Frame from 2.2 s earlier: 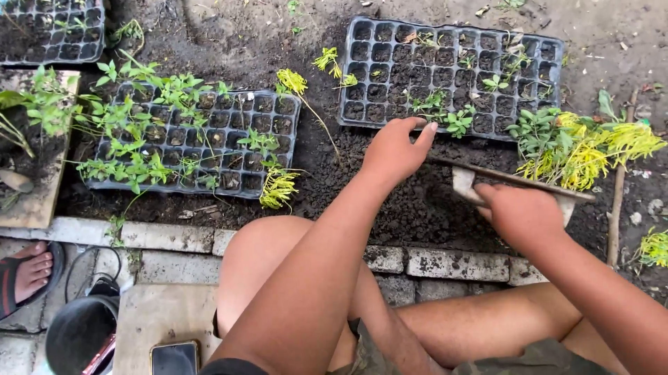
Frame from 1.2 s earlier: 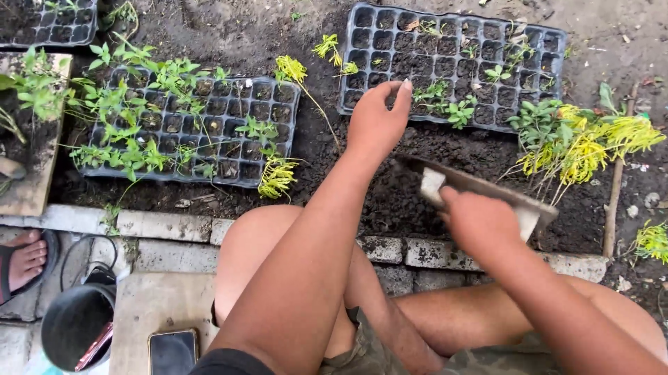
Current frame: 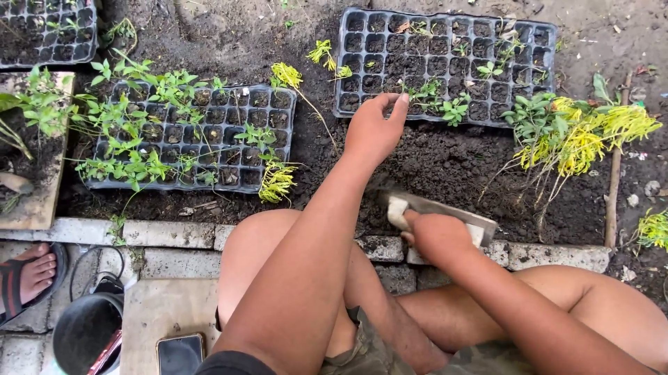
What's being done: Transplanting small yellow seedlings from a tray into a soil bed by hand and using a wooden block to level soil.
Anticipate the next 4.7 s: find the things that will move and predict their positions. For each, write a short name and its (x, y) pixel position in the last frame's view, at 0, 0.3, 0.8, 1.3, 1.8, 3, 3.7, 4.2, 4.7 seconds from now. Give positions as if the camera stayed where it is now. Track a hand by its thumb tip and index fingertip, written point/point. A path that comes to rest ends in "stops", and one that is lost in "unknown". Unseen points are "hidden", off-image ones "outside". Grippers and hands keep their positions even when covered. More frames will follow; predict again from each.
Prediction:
wooden-handled plastering trowel: (438, 216) (475, 214) (472, 228) (473, 222) (492, 163) (393, 186) (536, 167) (481, 204) (475, 218)
left hand: (401, 96)/(396, 98) (403, 99)/(399, 99) (404, 105)/(398, 104) (407, 106)/(400, 104) (405, 102)/(397, 101) (393, 79)/(390, 75) (399, 108)/(390, 100) (447, 216)/(435, 159) (429, 210)/(420, 182)
right hand: (410, 235)/(415, 227) (440, 225)/(448, 215) (434, 241)/(439, 222) (431, 223)/(439, 218) (450, 171)/(463, 160) (387, 197)/(401, 191) (535, 188)/(558, 170) (497, 224)/(490, 196) (493, 240)/(487, 211)

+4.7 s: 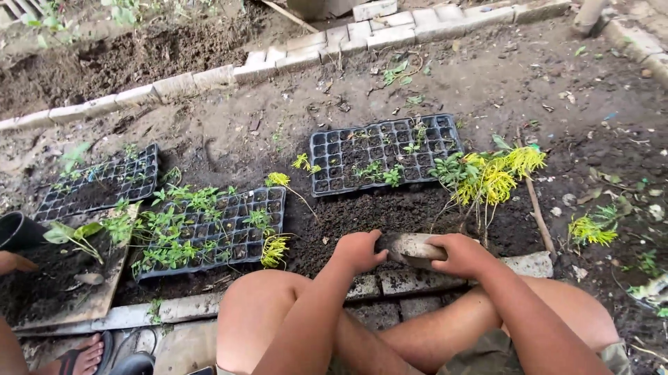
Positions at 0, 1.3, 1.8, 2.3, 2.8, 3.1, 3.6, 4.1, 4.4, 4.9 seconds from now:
wooden-handled plastering trowel: (417, 250) (443, 261) (468, 228) (523, 233) (524, 245) (524, 251) (440, 246) (379, 264) (388, 270) (402, 273)
left hand: (382, 250)/(375, 234) (364, 237)/(362, 240) (361, 242)/(357, 235) (364, 263)/(353, 259) (368, 279)/(357, 280) (395, 257)/(384, 250) (353, 180)/(346, 177) (350, 180)/(346, 176) stops
right hand: (435, 264)/(426, 244) (450, 270)/(445, 259) (467, 237)/(479, 222) (524, 221)/(544, 217) (532, 236)/(555, 215) (527, 244)/(558, 217) (446, 239)/(435, 228) (382, 256)/(380, 248) (390, 260)/(389, 249) (395, 260)/(405, 254)

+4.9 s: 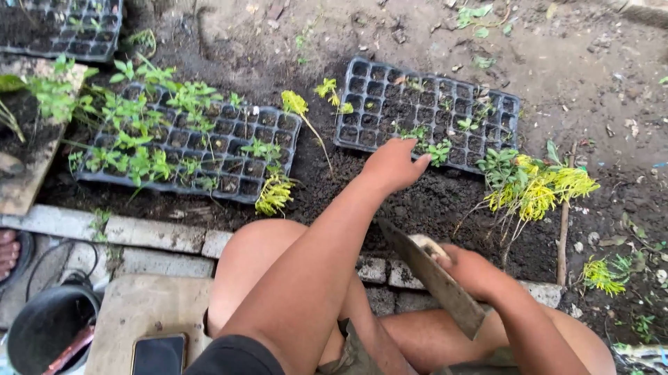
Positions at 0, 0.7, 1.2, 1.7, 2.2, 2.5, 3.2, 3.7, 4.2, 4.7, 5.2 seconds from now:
wooden-handled plastering trowel: (433, 273) (372, 260) (416, 268) (376, 253) (441, 246) (438, 203) (408, 201) (406, 214) (402, 231) (407, 247) (462, 247)
thin long-stemmed yellow seedling: (309, 123) (309, 123) (309, 123) (309, 123) (309, 123) (309, 123) (314, 130) (334, 129) stops
left hand: (424, 154)/(412, 141) (417, 144)/(406, 134) (422, 145)/(412, 135) (421, 150)/(410, 140) (405, 127)/(395, 124) (402, 132)/(391, 128) (403, 129)/(395, 125) (404, 131)/(396, 127) (410, 133)/(400, 130) (410, 136)/(404, 131) (414, 144)/(405, 135)
right hand: (433, 260)/(439, 250) (366, 227)/(373, 230) (425, 251)/(433, 259) (383, 242)/(390, 241) (452, 242)/(453, 230) (450, 197)/(454, 185) (415, 196)/(415, 178) (416, 209)/(411, 189) (416, 230)/(421, 224) (421, 244)/(429, 240) (452, 239)/(464, 228)

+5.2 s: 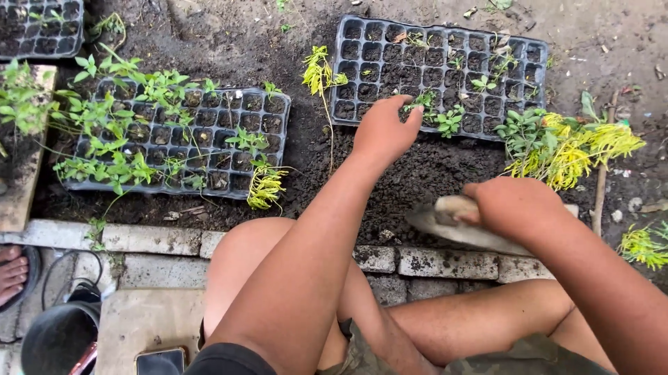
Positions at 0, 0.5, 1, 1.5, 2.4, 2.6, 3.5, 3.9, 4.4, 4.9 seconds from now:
wooden-handled plastering trowel: (475, 227) (457, 231) (444, 218) (440, 214) (447, 213) (451, 218) (523, 253) (517, 238) (518, 215) (516, 228)
left hand: (416, 112)/(407, 101) (415, 115)/(408, 106) (423, 121)/(414, 112) (428, 123)/(421, 112) (429, 115)/(420, 107) (428, 116)/(419, 105) (453, 250)/(476, 218) (425, 192)/(435, 179) (422, 155)/(401, 137) (387, 191)/(360, 169)
right hand: (462, 219)/(477, 205) (445, 236)/(454, 219) (423, 230)/(425, 210) (417, 227)/(421, 209) (432, 227)/(433, 206) (438, 231)/(440, 209) (511, 257)/(513, 231) (518, 241)/(518, 219) (516, 214)/(525, 197) (515, 223)/(527, 210)

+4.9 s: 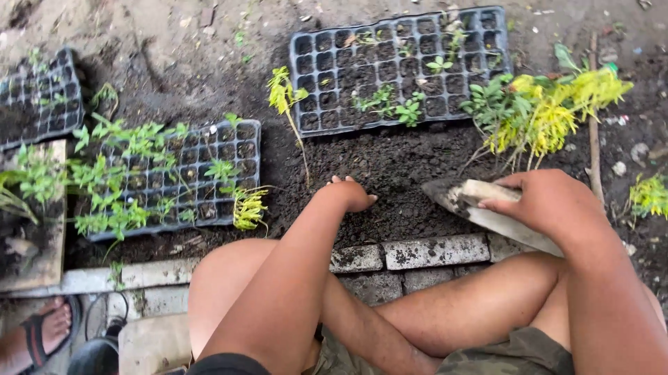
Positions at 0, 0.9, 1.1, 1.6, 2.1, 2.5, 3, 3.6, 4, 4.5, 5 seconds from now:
wooden-handled plastering trowel: (493, 210) (490, 210) (473, 210) (458, 208) (447, 208) (439, 204) (439, 202) (433, 200) (431, 199) (430, 209) (426, 207)
left hand: (373, 196)/(347, 180) (367, 193)/(351, 196) (368, 190)/(356, 195) (368, 182)/(357, 194) (375, 179)/(363, 188) (374, 177)/(359, 186) (372, 174)/(360, 185) (375, 175)/(357, 183) (372, 174)/(355, 185) (373, 169)/(360, 180) (365, 154)/(355, 164)
right hand: (487, 207)/(503, 190) (459, 228)/(470, 207) (442, 233)/(447, 210) (430, 229)/(432, 209) (420, 229)/(420, 209) (413, 225)/(413, 205) (418, 220)/(417, 203) (408, 220)/(408, 201) (409, 219)/(408, 200) (413, 215)/(412, 198) (400, 204)/(404, 192)

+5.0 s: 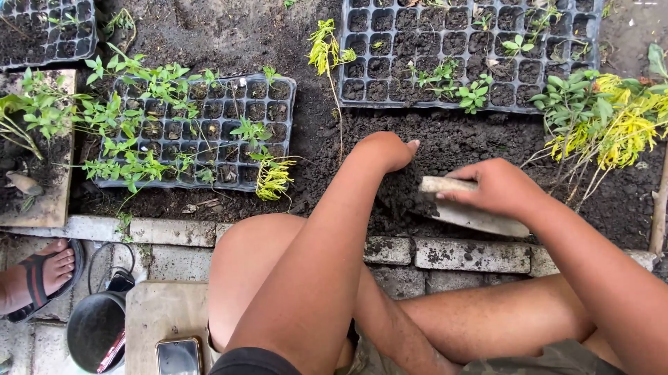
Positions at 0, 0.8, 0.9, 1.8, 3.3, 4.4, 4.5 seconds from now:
wooden-handled plastering trowel: (470, 206) (466, 179) (470, 192) (564, 277) outside stops
bushy yellow-leaved seedling: (610, 161) (610, 161) (610, 161) (610, 161) (622, 160) outside outside
left hand: (408, 136)/(390, 145) (436, 148)/(429, 137) (439, 148)/(432, 139) (441, 167)/(432, 156) (410, 194)/(427, 191) (416, 198)/(434, 203) (426, 205)/(439, 205)
right hand: (445, 200)/(448, 186) (438, 144)/(450, 162) (443, 155)/(448, 174) (542, 245)/(548, 219) (606, 205)/(606, 195) outside outside

